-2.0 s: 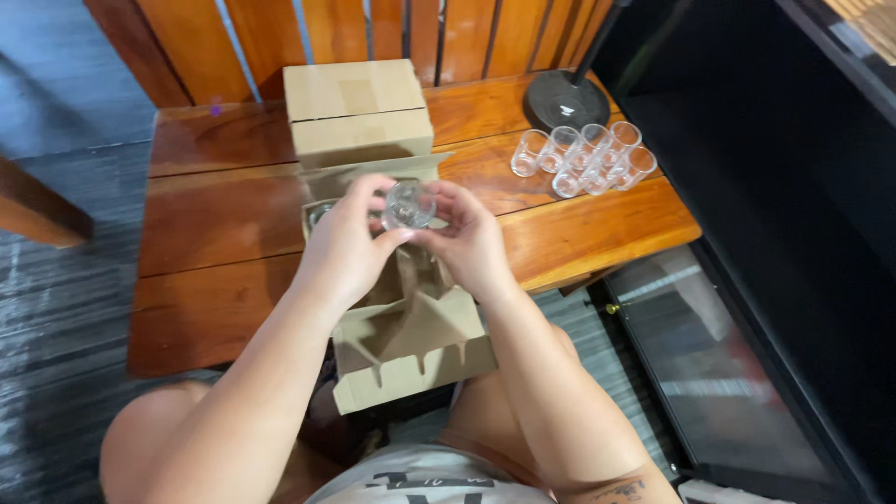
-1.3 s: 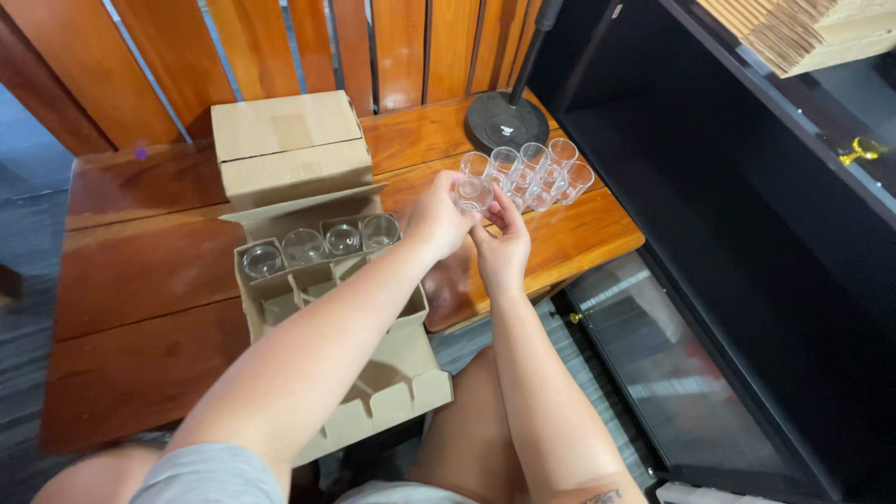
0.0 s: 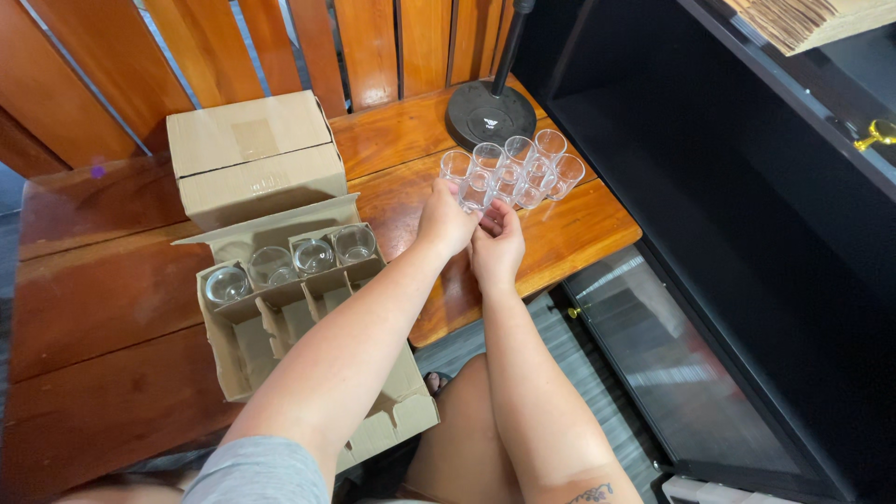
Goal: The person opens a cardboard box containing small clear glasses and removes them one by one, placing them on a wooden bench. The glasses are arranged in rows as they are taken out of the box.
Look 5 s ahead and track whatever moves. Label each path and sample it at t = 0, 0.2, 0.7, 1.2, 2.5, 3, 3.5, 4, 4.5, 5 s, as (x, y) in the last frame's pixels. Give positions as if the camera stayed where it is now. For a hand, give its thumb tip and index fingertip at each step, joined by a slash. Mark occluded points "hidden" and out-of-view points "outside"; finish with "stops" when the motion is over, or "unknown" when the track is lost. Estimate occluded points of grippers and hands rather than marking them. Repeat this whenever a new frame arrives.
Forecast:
left hand: (478, 214)/(453, 192) (481, 216)/(456, 190) (472, 233)/(449, 194) (145, 445)/(131, 424) (244, 368)/(227, 352) (249, 343)/(238, 347) stops
right hand: (473, 214)/(495, 200) (475, 214)/(497, 199) (481, 228)/(494, 217) (435, 453)/(452, 407) (367, 314)/(370, 297) (362, 298)/(375, 293) stops

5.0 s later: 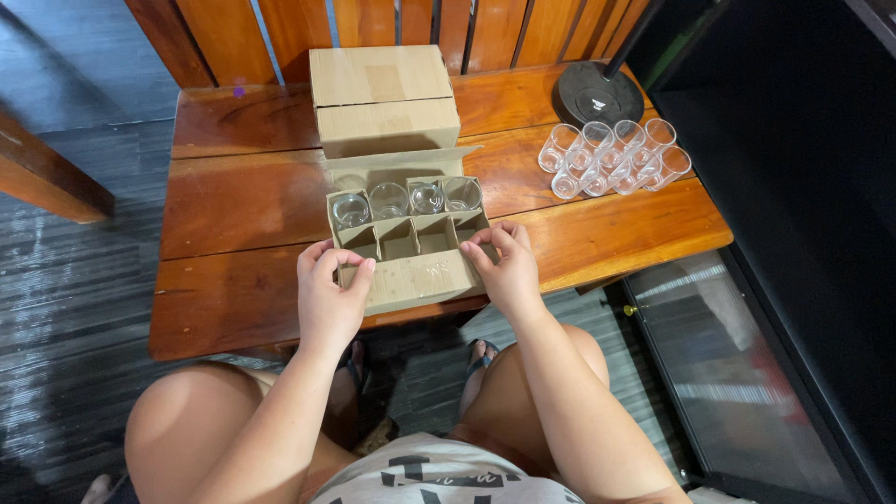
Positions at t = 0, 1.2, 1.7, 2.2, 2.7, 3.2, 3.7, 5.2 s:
small clear shot glass: (461, 196) (462, 197) (462, 196) (464, 194) (533, 176) (644, 209) (680, 207) (680, 193)
left hand: (371, 263)/(359, 266) (450, 209)/(450, 184) (453, 212)/(447, 184) (460, 211)/(452, 181) (534, 192)/(527, 149) (651, 218)/(634, 190) (681, 224)/(669, 198) (624, 267)/(625, 244)
right hand: (465, 244)/(475, 243) (484, 208)/(478, 184) (476, 216)/(474, 182) (474, 213)/(477, 174) (532, 201)/(554, 158) (624, 226)/(674, 195) (665, 211)/(713, 195) (658, 209)/(677, 203)

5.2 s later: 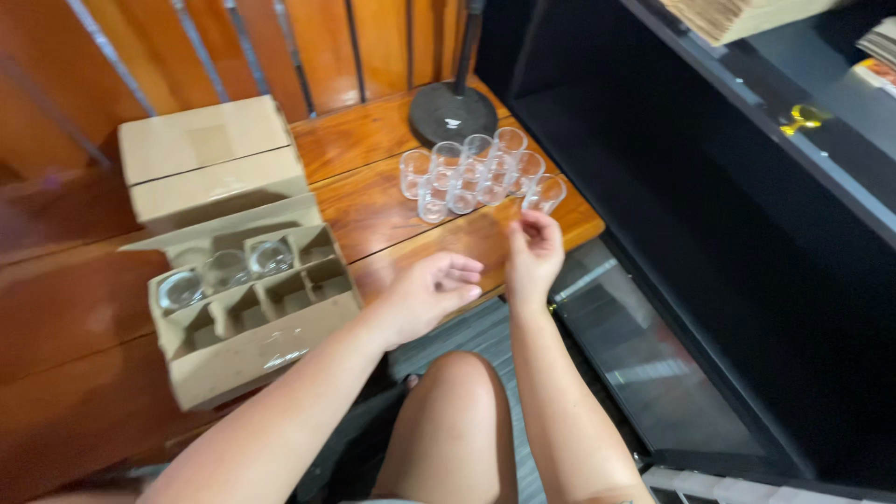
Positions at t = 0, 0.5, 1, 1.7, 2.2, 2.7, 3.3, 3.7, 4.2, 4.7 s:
left hand: (476, 293)/(478, 266) (256, 264)/(255, 249) (253, 275)/(253, 248) (259, 276)/(253, 250) (258, 275)/(251, 251) (259, 275)/(252, 251) (258, 277)/(252, 251) (253, 276)/(251, 252) (256, 270)/(258, 249) (246, 260)/(245, 242)
right hand: (512, 221)/(527, 213) (313, 259)/(306, 237) (273, 275)/(267, 245) (272, 277)/(274, 242) (271, 276)/(276, 245) (271, 277)/(277, 244) (271, 277)/(277, 244) (261, 278)/(278, 247) (257, 277)/(283, 252) (235, 272)/(270, 240)

